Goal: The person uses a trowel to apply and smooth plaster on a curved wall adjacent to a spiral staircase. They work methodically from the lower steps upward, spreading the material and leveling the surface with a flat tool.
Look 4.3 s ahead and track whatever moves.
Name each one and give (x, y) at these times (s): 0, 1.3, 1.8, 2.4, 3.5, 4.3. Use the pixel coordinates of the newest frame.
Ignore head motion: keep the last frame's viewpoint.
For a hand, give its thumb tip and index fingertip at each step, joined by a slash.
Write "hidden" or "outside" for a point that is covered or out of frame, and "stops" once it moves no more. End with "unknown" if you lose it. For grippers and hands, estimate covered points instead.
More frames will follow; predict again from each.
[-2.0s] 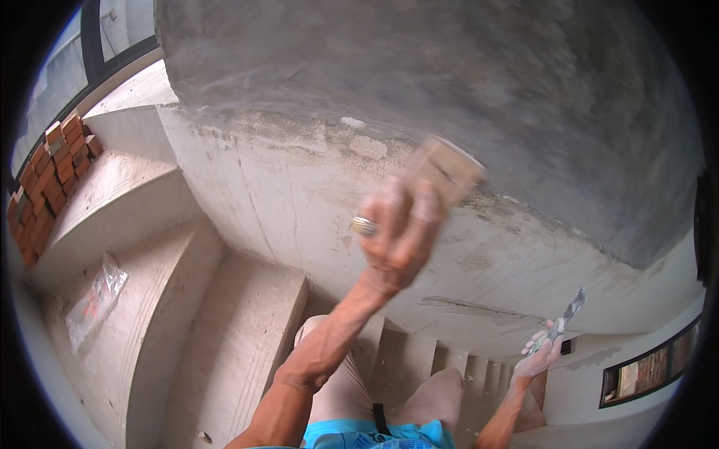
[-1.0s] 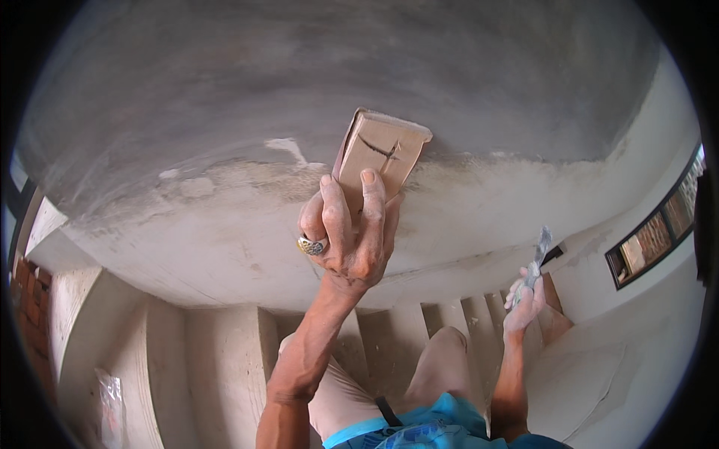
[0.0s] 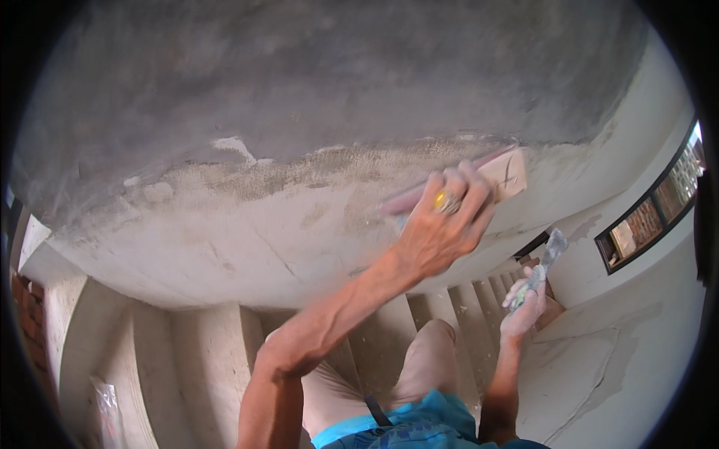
tan rectangular sanding block: (466, 186) (378, 292) stops
metal putty knife: (539, 271) (512, 123) (531, 124) (529, 161) (510, 149) (483, 149)
left hand: (470, 211)/(480, 185) (383, 313)/(374, 293) stops
right hand: (528, 290)/(527, 266) (532, 138)/(549, 129) (550, 142)/(565, 131) (543, 193)/(534, 178) (520, 152)/(524, 149) (500, 153)/(498, 144)

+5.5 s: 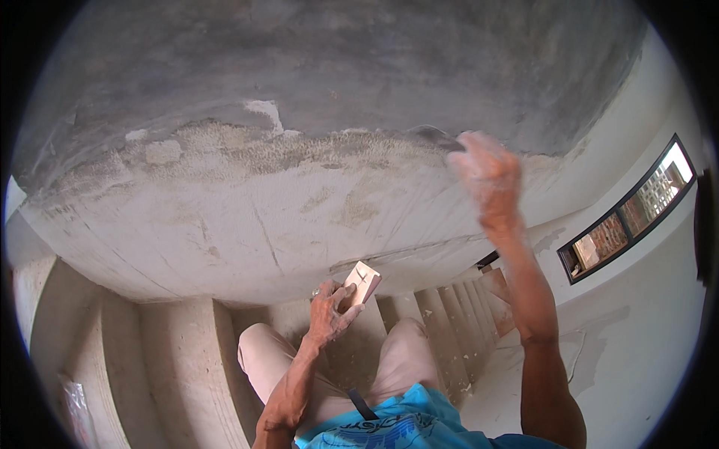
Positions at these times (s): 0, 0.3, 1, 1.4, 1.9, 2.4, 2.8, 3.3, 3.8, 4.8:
metal putty knife: (452, 144) (431, 172) (485, 151) (482, 151) (474, 149) (454, 155) (447, 146) (476, 142) (434, 148) (409, 167)
right hand: (461, 156)/(466, 152) (439, 177)/(449, 172) (495, 158)/(497, 150) (490, 158)/(492, 151) (477, 155)/(481, 148) (464, 157)/(469, 151) (458, 153)/(464, 145) (465, 152)/(471, 141) (451, 160)/(457, 158) (405, 178)/(413, 174)

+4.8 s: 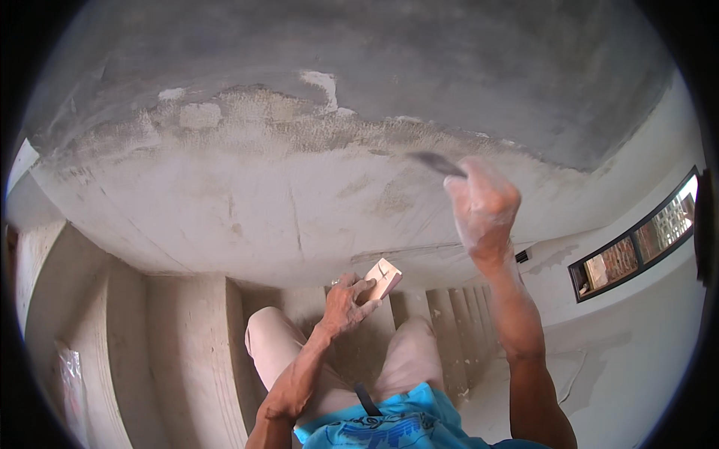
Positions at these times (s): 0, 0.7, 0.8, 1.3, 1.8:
metal putty knife: (451, 169) (425, 169) (434, 169) (414, 163) (427, 158)
right hand: (445, 181)/(453, 178) (434, 179)/(440, 183) (443, 181)/(449, 184) (426, 176)/(431, 177) (427, 173)/(432, 176)

